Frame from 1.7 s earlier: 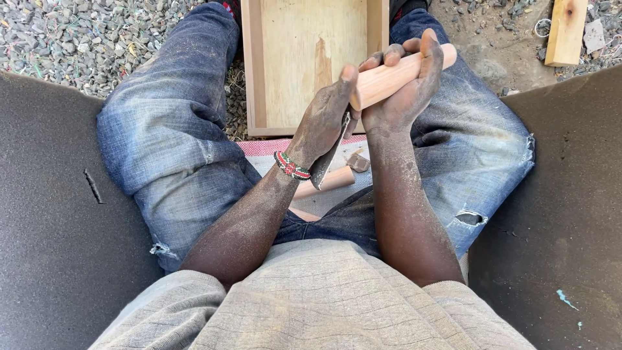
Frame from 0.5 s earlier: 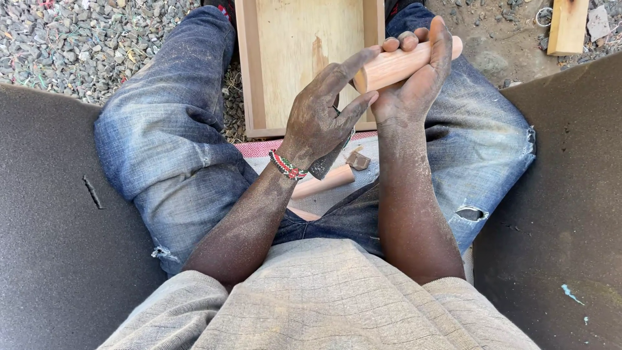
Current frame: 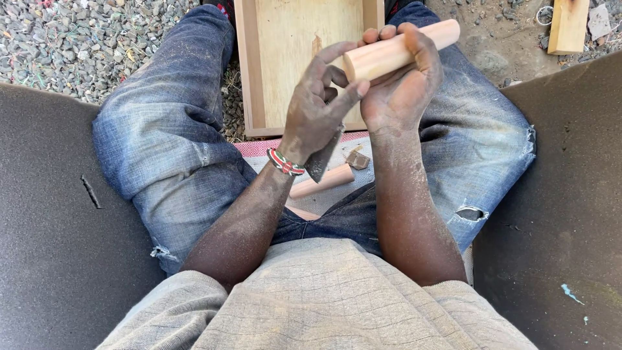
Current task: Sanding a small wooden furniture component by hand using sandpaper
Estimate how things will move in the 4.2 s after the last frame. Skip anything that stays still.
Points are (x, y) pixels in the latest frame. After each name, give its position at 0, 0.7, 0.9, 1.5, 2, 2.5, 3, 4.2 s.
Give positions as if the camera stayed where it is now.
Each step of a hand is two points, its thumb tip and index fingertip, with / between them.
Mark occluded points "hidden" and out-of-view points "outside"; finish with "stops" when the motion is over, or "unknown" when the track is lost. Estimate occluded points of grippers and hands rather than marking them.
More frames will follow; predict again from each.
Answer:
tapered wooden furniture leg: (401, 51) (358, 76) (349, 92) (351, 88) (340, 89) (380, 74) (335, 98) (368, 87)
piece of gray sandpaper: (324, 154) (328, 132) (321, 135) (316, 134) (317, 132) (303, 111) (293, 79) (320, 90)
left hand: (362, 85)/(351, 44) (311, 63)/(326, 92) (315, 73)/(316, 80) (308, 63)/(321, 94) (305, 69)/(308, 63) (269, 41)/(290, 67) (228, 37)/(302, 11) (320, 58)/(357, 38)
right hand: (417, 36)/(409, 29) (335, 58)/(342, 58) (330, 76)/(335, 78) (338, 68)/(341, 68) (313, 73)/(319, 74) (361, 59)/(366, 54) (305, 79)/(314, 69) (388, 54)/(388, 62)

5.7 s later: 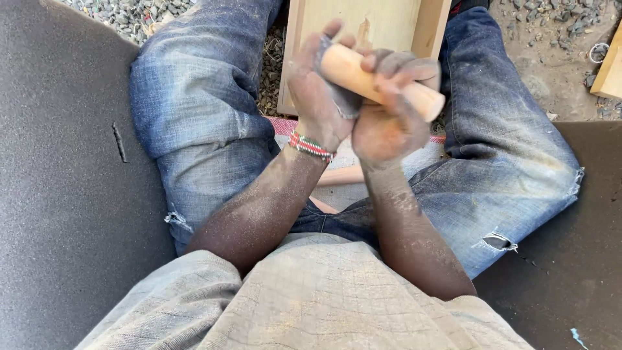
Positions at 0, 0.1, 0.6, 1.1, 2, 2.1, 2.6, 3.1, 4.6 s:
tapered wooden furniture leg: (382, 83) (403, 86) (420, 88) (426, 95) (373, 77) (371, 75) (361, 127) (361, 89) (364, 119)
piece of gray sandpaper: (338, 89) (347, 95) (362, 93) (377, 94) (344, 58) (342, 56) (359, 59) (328, 41) (365, 52)
left hand: (318, 35)/(334, 21) (333, 38)/(357, 24) (372, 38)/(399, 33) (406, 82)/(414, 53) (368, 11)/(380, 0) (368, 21)/outside (360, 27)/(413, 55) (340, 14)/(364, 18) (397, 67)/(396, 78)
right hand: (387, 88)/(404, 83) (420, 83)/(430, 82) (442, 61)/(446, 67) (417, 69)/(425, 75) (357, 90)/(380, 62) (355, 81)/(373, 59) (355, 165)/(356, 157) (343, 99)/(352, 92) (361, 164)/(364, 156)

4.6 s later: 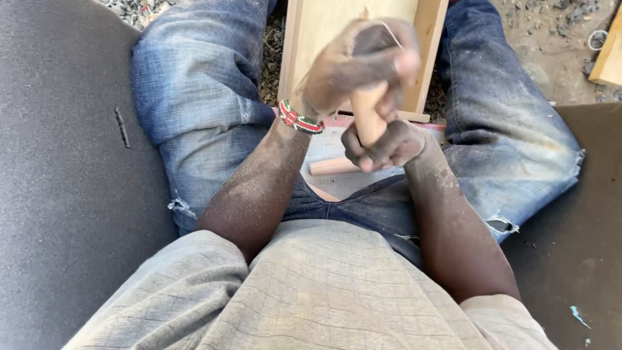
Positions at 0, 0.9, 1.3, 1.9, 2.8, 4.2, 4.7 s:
tapered wooden furniture leg: (369, 119) (360, 88) (358, 100) (366, 137) (371, 91) (354, 122) (359, 117)
piece of gray sandpaper: (373, 51) (340, 28) (350, 30) (373, 73) (337, 27) (351, 47) (368, 46)
left hand: (406, 66)/(404, 77) (376, 16)/(381, 30) (386, 29)/(387, 49) (395, 81)/(401, 96) (372, 12)/(377, 25) (383, 70)/(389, 77) (393, 58)/(390, 63)
right hand: (366, 164)/(369, 155) (342, 110)/(347, 100) (350, 135)/(349, 119) (350, 151)/(330, 134) (356, 107)/(369, 82) (350, 174)/(358, 170) (355, 166)/(363, 158)

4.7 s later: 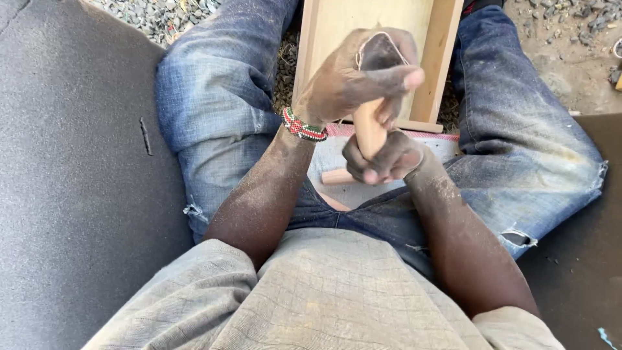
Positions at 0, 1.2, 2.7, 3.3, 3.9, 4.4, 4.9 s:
tapered wooden furniture leg: (370, 126) (376, 120) (371, 105) (369, 113) (375, 115) (386, 148) (382, 106)
piece of gray sandpaper: (379, 58) (377, 59) (368, 43) (370, 35) (373, 44) (387, 78) (364, 49)
left hand: (403, 69)/(401, 74) (406, 64)/(403, 70) (400, 39)/(392, 47) (406, 48)/(400, 61) (409, 42)/(401, 57) (425, 91)/(429, 94) (398, 36)/(390, 46)
right hand: (366, 173)/(375, 166) (366, 161)/(375, 158) (352, 131)/(363, 111) (350, 142)/(360, 136) (364, 145)/(359, 132) (382, 176)/(362, 165) (362, 108)/(370, 101)

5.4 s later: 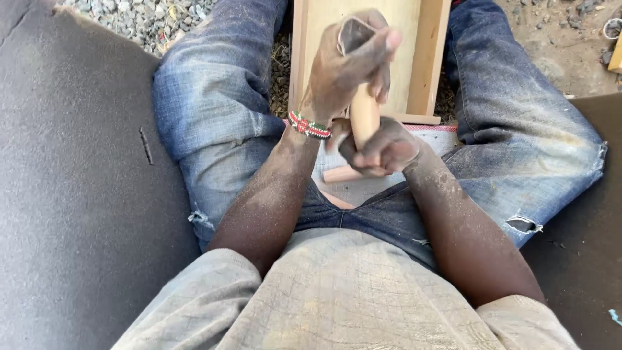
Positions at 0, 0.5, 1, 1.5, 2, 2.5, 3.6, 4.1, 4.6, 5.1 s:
tapered wooden furniture leg: (364, 115) (382, 137) (384, 113) (388, 121) (384, 105) (383, 132) (437, 82) (431, 79) (427, 90) (409, 98)
piece of gray sandpaper: (357, 41) (386, 64) (381, 55) (379, 57) (376, 52) (386, 76) (392, 73) (392, 66) (382, 72) (381, 64)
left hand: (395, 50)/(390, 59) (421, 79)/(416, 83) (411, 57)/(401, 68) (415, 62)/(415, 74) (405, 50)/(397, 62) (413, 80)/(421, 94) (436, 94)/(453, 43) (437, 85)/(442, 47) (424, 70)/(421, 58) (415, 57)/(425, 17)
right hand: (361, 155)/(348, 151) (385, 167)/(378, 168) (364, 138)/(366, 127) (372, 153)/(374, 136) (363, 128)/(365, 119) (389, 179)/(379, 177) (400, 93)/(428, 70) (404, 88)/(431, 72) (393, 92)/(421, 77) (383, 105)/(403, 77)

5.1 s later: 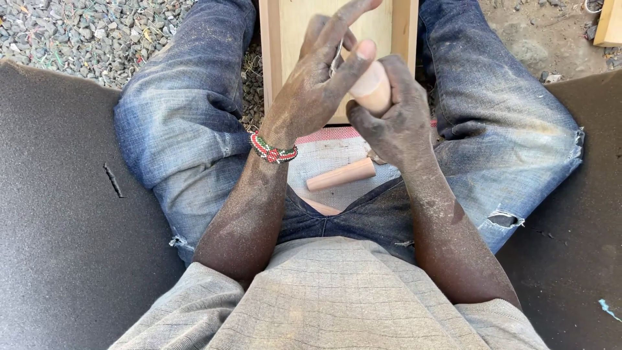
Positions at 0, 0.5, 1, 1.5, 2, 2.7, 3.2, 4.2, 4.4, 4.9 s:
tapered wooden furniture leg: (374, 93) (366, 102) (368, 125) (370, 115) (380, 119) (376, 121) (374, 124) (386, 118) (377, 120) (378, 122)
piece of gray sandpaper: (336, 64) (329, 89) (327, 107) (332, 101) (337, 121) (337, 110) (339, 105) (360, 117) (352, 114) (354, 113)
left hand: (369, 53)/(374, 9) (312, 22)/(372, 47) (325, 38)/(329, 74) (341, 42)/(357, 77) (353, 61)/(378, 59) (345, 55)/(348, 53) (342, 56)/(347, 44) (360, 62)/(358, 43) (354, 59)/(357, 46) (357, 71)/(358, 41)
right hand: (350, 103)/(365, 73) (341, 106)/(348, 92) (348, 114)/(343, 96) (346, 122)/(349, 102) (342, 111)/(356, 104) (348, 121)/(355, 113) (343, 114)/(351, 116) (345, 110)/(359, 116) (340, 117)/(358, 118) (337, 111)/(355, 116)

